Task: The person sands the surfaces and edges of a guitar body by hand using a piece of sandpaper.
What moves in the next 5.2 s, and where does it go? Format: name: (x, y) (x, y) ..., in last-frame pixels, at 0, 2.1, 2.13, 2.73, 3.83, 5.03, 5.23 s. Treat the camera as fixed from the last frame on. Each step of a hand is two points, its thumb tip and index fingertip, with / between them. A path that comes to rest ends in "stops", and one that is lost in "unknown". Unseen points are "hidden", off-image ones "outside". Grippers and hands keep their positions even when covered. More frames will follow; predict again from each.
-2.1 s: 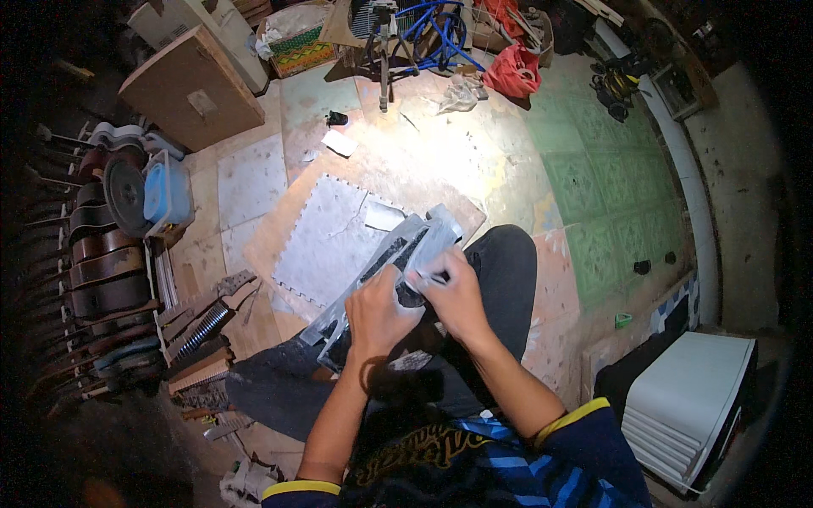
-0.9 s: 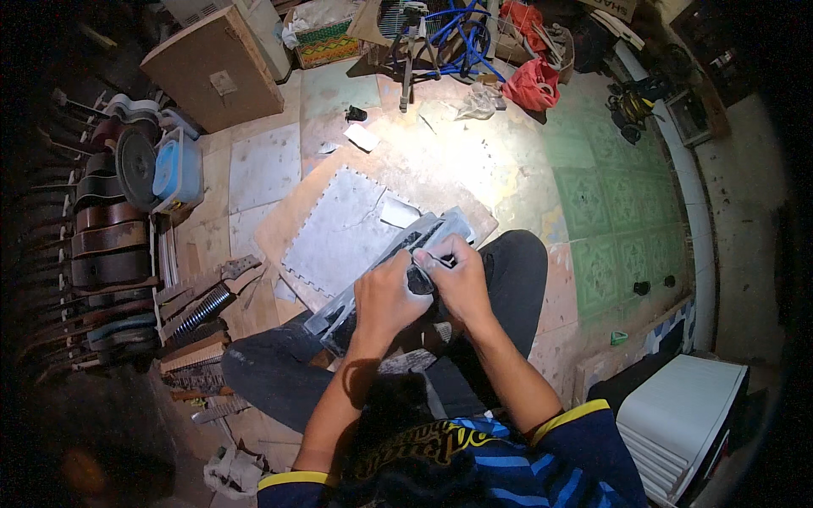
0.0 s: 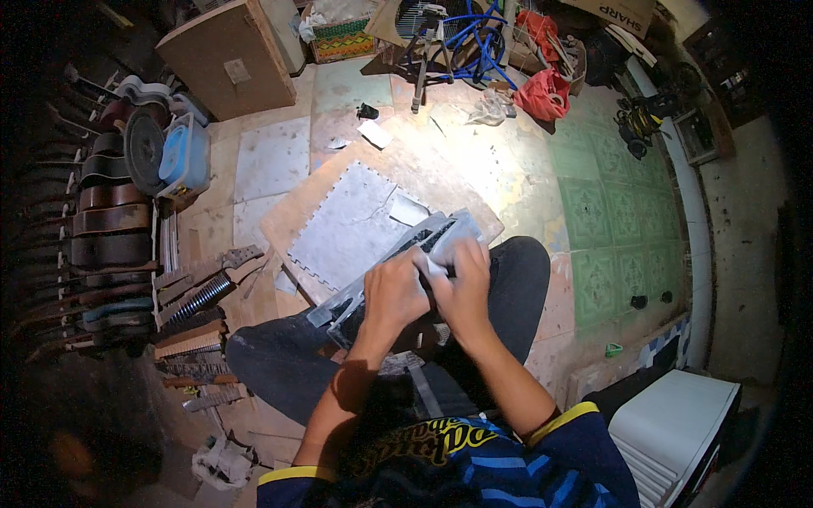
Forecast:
piece of sandpaper: (437, 267) (447, 281) (448, 279) (444, 249) (460, 247) (506, 217) (490, 243)
left hand: (431, 272)/(417, 269) (431, 270)/(419, 260) (431, 269)/(419, 260) (429, 271)/(422, 260) (440, 281)/(424, 266) (438, 269)/(413, 252) (419, 247)/(391, 226)
right hand: (424, 264)/(440, 266) (434, 267)/(440, 263) (433, 262)/(440, 259) (432, 260)/(444, 259) (442, 252)/(449, 257) (493, 209)/(496, 215) (485, 240)/(487, 239)

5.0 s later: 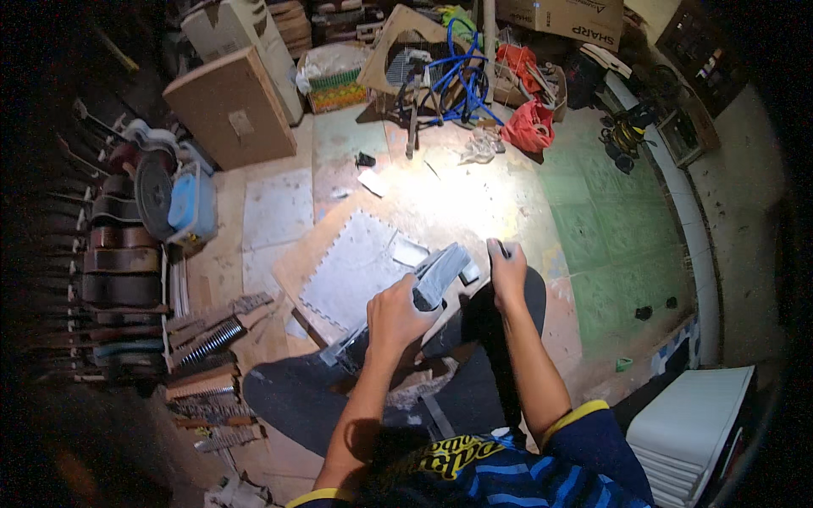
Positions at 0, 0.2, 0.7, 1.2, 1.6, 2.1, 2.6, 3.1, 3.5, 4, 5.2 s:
dusty black guitar body: (404, 311) (397, 304) (386, 301) (385, 305) (385, 303) (387, 307) (389, 312) (395, 312) (395, 317) (393, 322) (398, 317)
piece of sandpaper: (499, 249) (486, 275) (441, 254) (429, 259) (406, 265) (411, 269) (416, 274) (417, 273) (446, 252) (447, 245) (419, 281)
left hand: (438, 302)/(414, 289) (420, 284)/(393, 267) (412, 277)/(387, 259) (409, 280)/(385, 262) (400, 283)/(379, 255) (407, 285)/(385, 265) (411, 290)/(393, 270) (410, 295)/(398, 271) (420, 295)/(402, 273) (421, 296)/(405, 269) (414, 297)/(397, 278)
right hand: (486, 243)/(490, 248) (481, 273)/(483, 272) (442, 280)/(435, 257) (426, 289)/(420, 257) (417, 291)/(413, 249) (423, 296)/(408, 263) (435, 302)/(414, 270) (435, 300)/(416, 270) (456, 288)/(438, 261) (453, 283)/(436, 256) (441, 309)/(416, 275)

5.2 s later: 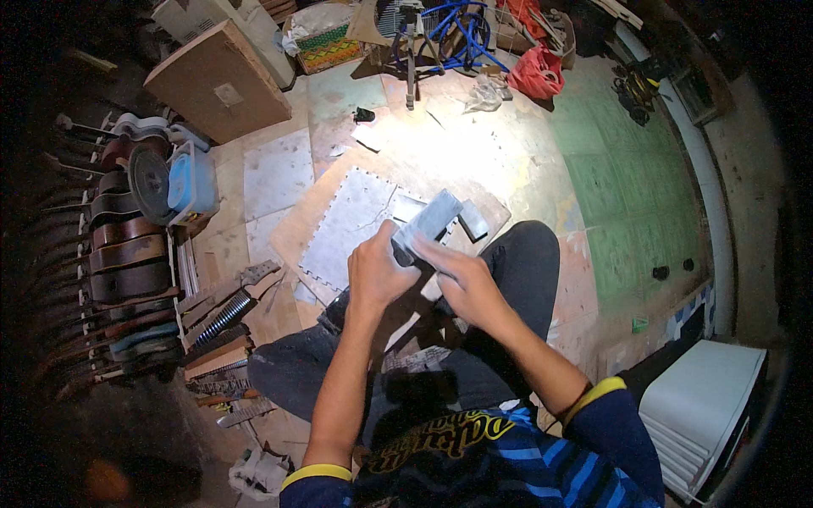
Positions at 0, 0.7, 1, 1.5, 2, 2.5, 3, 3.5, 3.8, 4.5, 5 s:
dusty black guitar body: (399, 282) (406, 289) (404, 288) (392, 268) (384, 269) (371, 257) (391, 268) (388, 278) (391, 281) (388, 267) (392, 273)
piece of sandpaper: (418, 243) (435, 227) (436, 214) (462, 197) (394, 229) (436, 183) (401, 227) (399, 228) (406, 231) (458, 197) (432, 225)
left hand: (415, 259)/(395, 239) (424, 262)/(403, 240) (422, 259)/(400, 239) (404, 244)/(379, 213) (399, 238)/(384, 201) (379, 232)/(365, 189) (403, 244)/(385, 207) (406, 253)/(389, 213) (412, 253)/(395, 213) (410, 243)/(393, 202) (415, 245)/(399, 206)
right hand: (445, 273)/(414, 236) (457, 265)/(428, 234) (454, 253)/(429, 220) (475, 226)/(459, 188) (426, 243)/(403, 212) (424, 225)/(415, 187) (433, 243)/(408, 207) (439, 234)/(418, 203) (446, 240)/(425, 214) (476, 228)/(454, 190) (448, 255)/(417, 212)

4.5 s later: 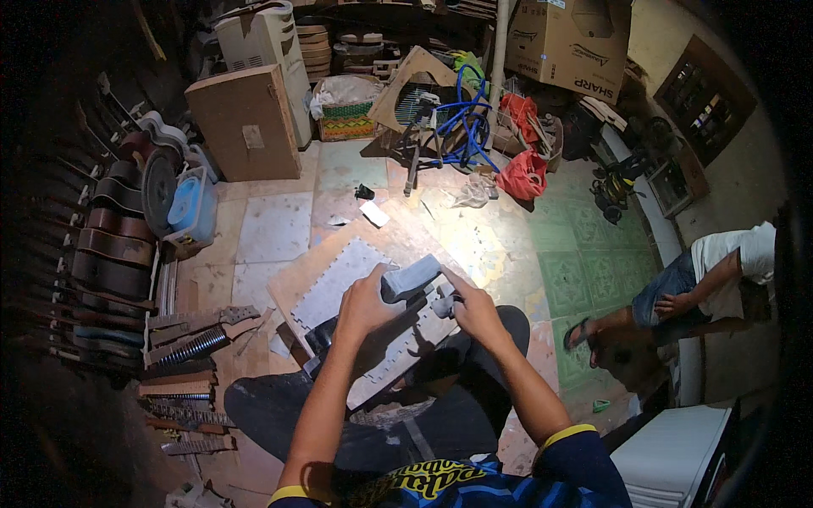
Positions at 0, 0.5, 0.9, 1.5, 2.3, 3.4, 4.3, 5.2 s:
piece of sandpaper: (447, 276) (424, 295) (448, 294) (418, 302) (426, 314) stops
left hand: (403, 307)/(393, 271) (407, 309)/(399, 275) (412, 316)/(404, 281) (408, 317)/(401, 285) (418, 325)/(410, 293) stops
right hand: (458, 303)/(444, 269) (433, 322)/(412, 283) (462, 314)/(446, 284) (442, 339)/(418, 303) (435, 335)/(424, 309) (437, 335)/(420, 307) stops

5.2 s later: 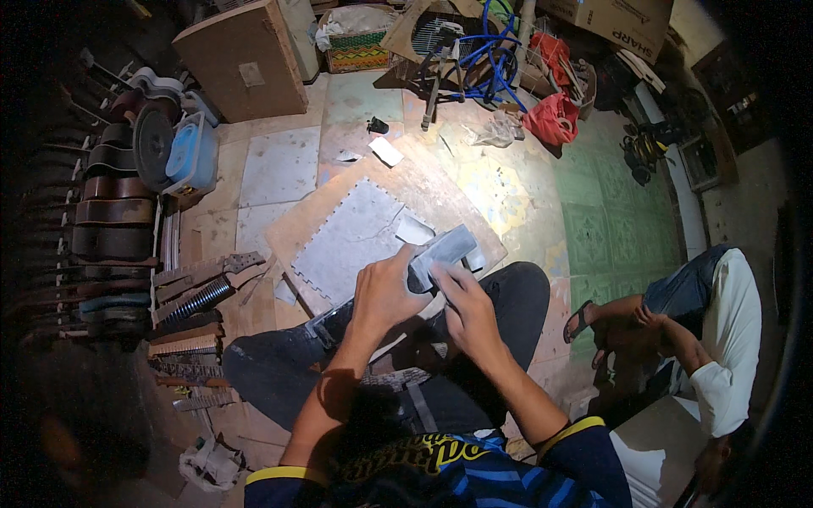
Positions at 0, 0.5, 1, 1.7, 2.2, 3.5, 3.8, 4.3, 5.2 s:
dusty black guitar body: (391, 300) (393, 297) (389, 293) (382, 267) (360, 259) (358, 329) (358, 332) (364, 337) (351, 329)
piece of sandpaper: (440, 273) (457, 237) (461, 225) (483, 205) (426, 199) (426, 268) (426, 276) (428, 308) (450, 245)
left hand: (426, 286)/(419, 251) (424, 281)/(414, 246) (424, 275)/(413, 238) (405, 242)/(384, 205) (336, 275)/(308, 253) (417, 300)/(392, 274) (420, 316)/(402, 297) (413, 354)/(420, 327) (414, 302)/(387, 281)
right hand: (447, 300)/(431, 265) (461, 274)/(444, 240) (473, 250)/(459, 221) (475, 225)/(480, 193) (428, 226)/(423, 188) (449, 287)/(425, 254) (446, 304)/(421, 272) (453, 330)/(425, 306) (460, 283)/(443, 243)

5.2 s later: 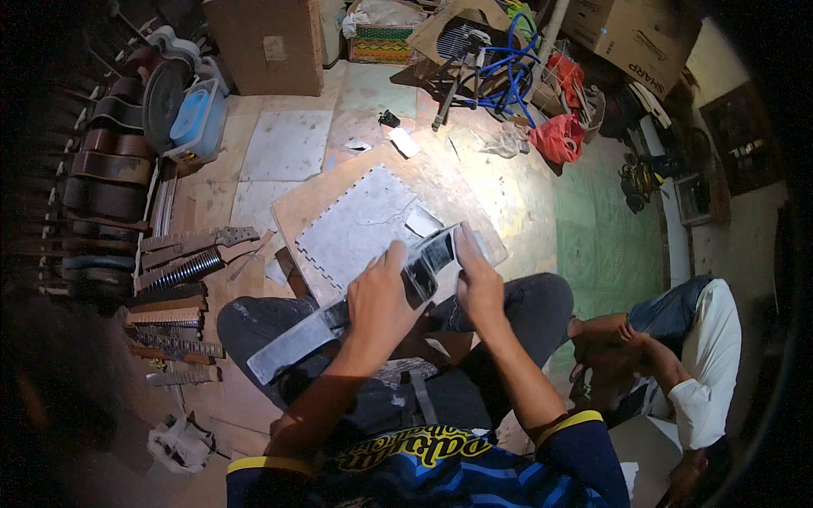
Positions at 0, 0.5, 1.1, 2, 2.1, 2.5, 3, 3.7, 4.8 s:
dusty black guitar body: (362, 309) (368, 280) (354, 274) (367, 284) (369, 284) (375, 289) (374, 287) (371, 283) (363, 281)
piece of sandpaper: (462, 239) (459, 219) (419, 233) (457, 220) (434, 246) (454, 225) (465, 228) (452, 253) (450, 250)
left hand: (429, 287)/(406, 263) (411, 254)/(385, 209) (398, 251)/(370, 209) (424, 264)/(395, 222) (423, 266)/(395, 226) (431, 270)/(406, 237) (431, 274)/(406, 239) (421, 273)/(392, 242) (411, 273)/(378, 231)
right hand: (467, 277)/(456, 236) (459, 260)/(463, 209) (426, 269)/(419, 228) (461, 258)/(452, 218) (445, 281)/(432, 243) (463, 262)/(453, 219) (474, 260)/(468, 217) (464, 295)/(454, 249) (463, 284)/(454, 239)

